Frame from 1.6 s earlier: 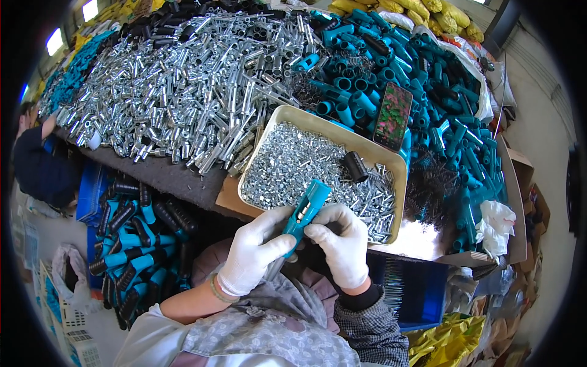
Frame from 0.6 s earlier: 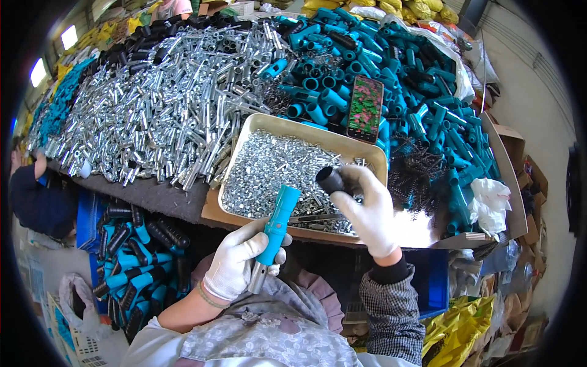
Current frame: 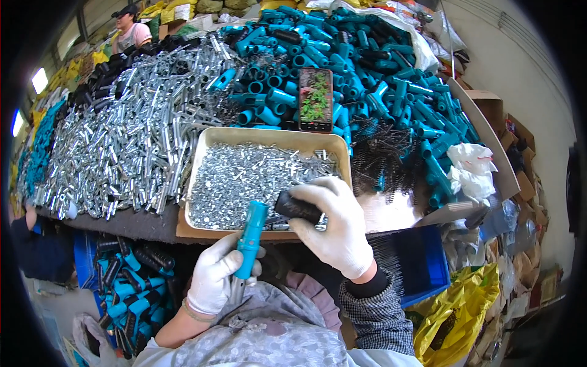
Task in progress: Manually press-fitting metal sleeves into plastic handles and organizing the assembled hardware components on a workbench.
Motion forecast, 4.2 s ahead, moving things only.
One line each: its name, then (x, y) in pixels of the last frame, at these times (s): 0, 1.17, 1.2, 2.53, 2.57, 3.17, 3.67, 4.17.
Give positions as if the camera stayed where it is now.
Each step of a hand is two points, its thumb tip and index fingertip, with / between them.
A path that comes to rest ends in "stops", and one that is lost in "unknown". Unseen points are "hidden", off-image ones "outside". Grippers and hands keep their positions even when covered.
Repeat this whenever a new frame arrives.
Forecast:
teal tool body with steel barrel: (249, 246) (256, 281) (254, 281) (248, 273) (247, 272) (228, 267) (235, 284) (218, 296)
black ribbed grip sleeve: (298, 207) (278, 269) (276, 269) (269, 259) (268, 258) (240, 250) (246, 271) (230, 291)
dark coil spring: hidden hidden hidden (298, 239) (293, 237) (260, 234) (279, 250) hidden
teal and black pistol handle: hidden hidden hidden hidden hidden (383, 88) (310, 199) (290, 271)
left hand: (240, 251)/(254, 236) (283, 292)/(276, 257) (282, 290)/(275, 256) (280, 287)/(269, 244) (279, 286)/(268, 243) (260, 278)/(251, 238) (261, 291)/(252, 254) (243, 316)/(243, 274)
right hand: (299, 223)/(299, 194) (372, 191)/(377, 183) (371, 191)/(376, 185) (297, 246)/(280, 224) (310, 210)/(296, 189) (389, 110)/(387, 101) (299, 244)/(296, 206) (286, 293)/(286, 242)

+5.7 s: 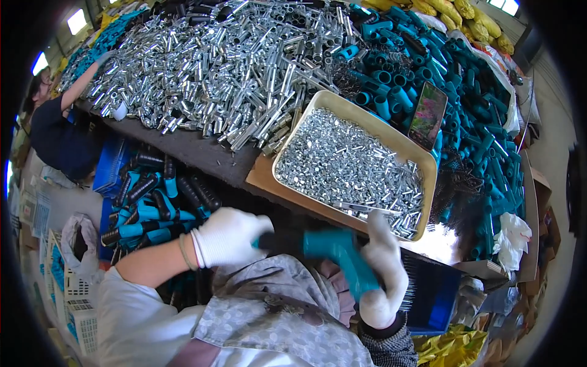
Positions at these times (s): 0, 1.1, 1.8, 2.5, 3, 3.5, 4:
teal tool body with steel barrel: (257, 241) (246, 238) (247, 246) (300, 239) (322, 238) (300, 255) (301, 256)
black ribbed grip sleeve: (283, 241) (259, 238) (274, 264) (306, 275) (318, 274) (315, 269) hidden
teal and black pistol handle: (347, 255) (318, 239) (313, 291) (313, 308) (315, 304) (354, 283) (365, 282)
short steel nozzle fitting: hidden hidden hidden hidden (207, 152) (270, 215) (260, 220)
left hand: (265, 249)/(267, 235) (270, 263)/(269, 248) (265, 248)/(277, 234) (191, 132)/(190, 122) (207, 153)/(207, 149) (266, 205)/(267, 202) (268, 218)/(267, 215)
right hand: (375, 274)/(371, 230) (357, 268)/(351, 245) (308, 264)/(296, 277) (314, 251)/(288, 253) (310, 272)/(305, 249) (294, 270)/(297, 238) (292, 265)/(298, 234)

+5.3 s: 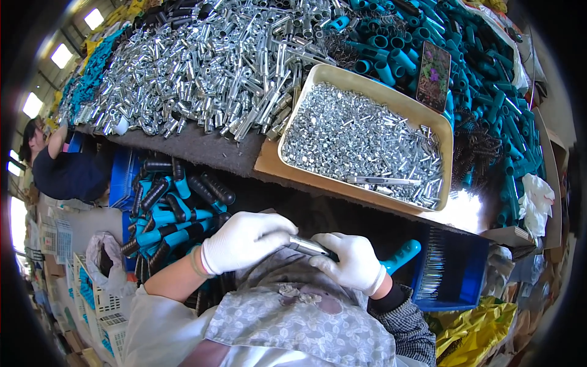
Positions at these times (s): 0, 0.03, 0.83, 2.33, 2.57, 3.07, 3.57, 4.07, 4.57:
teal tool body with steel barrel: (323, 253) (325, 251) (325, 250) hidden hidden hidden hidden hidden (140, 177)
teal and black pistol handle: (396, 261) (397, 260) (396, 259) hidden hidden hidden hidden hidden (73, 205)
short steel nozzle fitting: (285, 239) (287, 238) hidden hidden hidden hidden hidden hidden (172, 170)
left hand: (286, 240)/(291, 233) (286, 242)/(291, 236) (293, 253)/(296, 241) (309, 247)/(311, 226) (325, 238)/(323, 223) (326, 229)/(324, 222) (317, 233)/(316, 228) (315, 235)/(313, 225) (78, 233)/(65, 198)
right hand: (313, 262)/(315, 242) (314, 261)/(316, 241) (314, 259)/(318, 239) (308, 208)/(307, 206) (274, 197)/(272, 196) (313, 204)/(312, 198) (312, 207)/(317, 198) (311, 205)/(317, 198) (340, 210)/(334, 211)

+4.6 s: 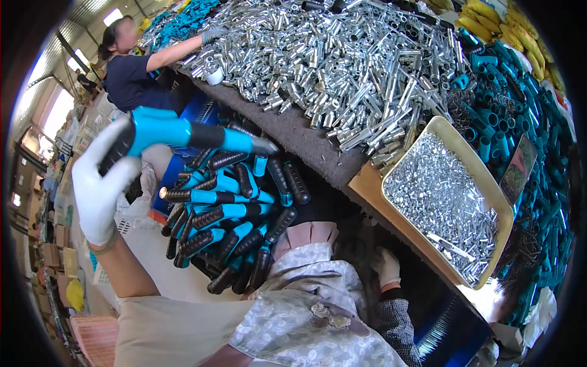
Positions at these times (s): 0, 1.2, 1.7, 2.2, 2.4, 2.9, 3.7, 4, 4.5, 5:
slotted steel inner rod: hidden hidden (338, 119) (284, 149) (276, 150) (281, 113) (315, 110) (311, 115) (281, 113) (318, 167)
left hand: (136, 164)/(135, 121) (341, 145)/(345, 125) (339, 132)/(339, 108) (275, 138)/(284, 137) (267, 138)/(276, 137) (281, 110)/(281, 105) (317, 120)/(311, 107) (318, 121)/(311, 111) (286, 116)/(285, 109) (324, 176)/(331, 174)
right hand: (385, 248)/(378, 246) (373, 237)/(367, 228) (385, 85)/(380, 85) (302, 102)/(300, 99) (316, 114)/(306, 104) (315, 96)/(323, 92) (353, 115)/(354, 104) (329, 90)/(332, 88) (314, 81)/(319, 81) (368, 187)/(367, 184)

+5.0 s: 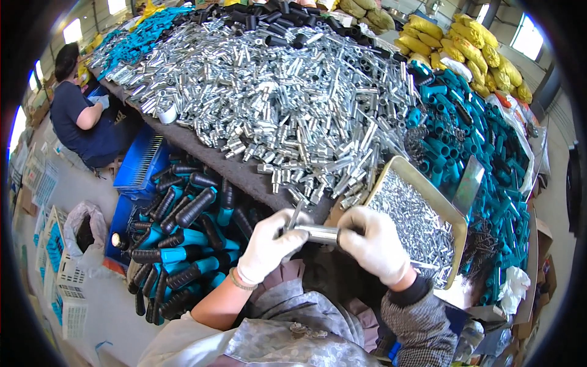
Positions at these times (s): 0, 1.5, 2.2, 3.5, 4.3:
slotted steel inner rod: (294, 218) (358, 284) (377, 304) (363, 306) (369, 277)
steel barrel sleeve: (319, 235) (337, 264) (362, 285) (347, 308) (347, 290)
left hand: (303, 227)/(307, 222) (351, 278)/(341, 236) (371, 290)/(361, 262) (347, 317)/(356, 302) (353, 302)/(358, 277)
right hand: (345, 232)/(342, 228) (420, 219)/(420, 209) (390, 306)/(369, 302) (414, 290)/(420, 284) (372, 308)/(368, 298)

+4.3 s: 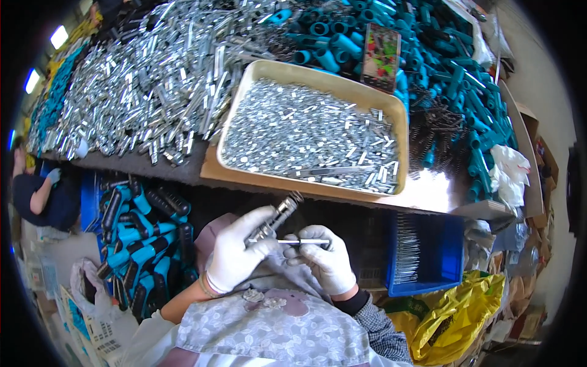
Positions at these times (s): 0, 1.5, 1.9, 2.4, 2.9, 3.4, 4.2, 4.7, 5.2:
slotted steel inner rod: (284, 210) (284, 257) (276, 237) (285, 236) (285, 232) (274, 226) (279, 220) (282, 229) hidden
steel barrel sleeve: (261, 234) (253, 262) (246, 249) (256, 248) (256, 245) (247, 240) (251, 235) (251, 239) (255, 275)
short coil spring: (295, 197) (305, 252) (293, 226) (303, 228) (303, 223) (289, 219) (294, 213) (295, 224) hidden
teal plastic tube housing: hidden hidden hidden hidden hidden hidden hidden (337, 216) (296, 269)
left hand: (275, 245)/(271, 214) (270, 273)/(272, 249) (264, 258)/(260, 232) (271, 256)/(270, 230) (273, 252)/(270, 225) (260, 246)/(259, 225) (265, 243)/(263, 222) (267, 249)/(265, 224) (277, 293)/(280, 259)
right hand: (306, 246)/(302, 235) (297, 261)/(301, 243) (390, 88)/(391, 73) (358, 132)/(366, 130) (358, 137)/(364, 135) (335, 158)/(337, 155) (442, 84)/(443, 83) (353, 225)/(347, 206) (304, 272)/(292, 241)

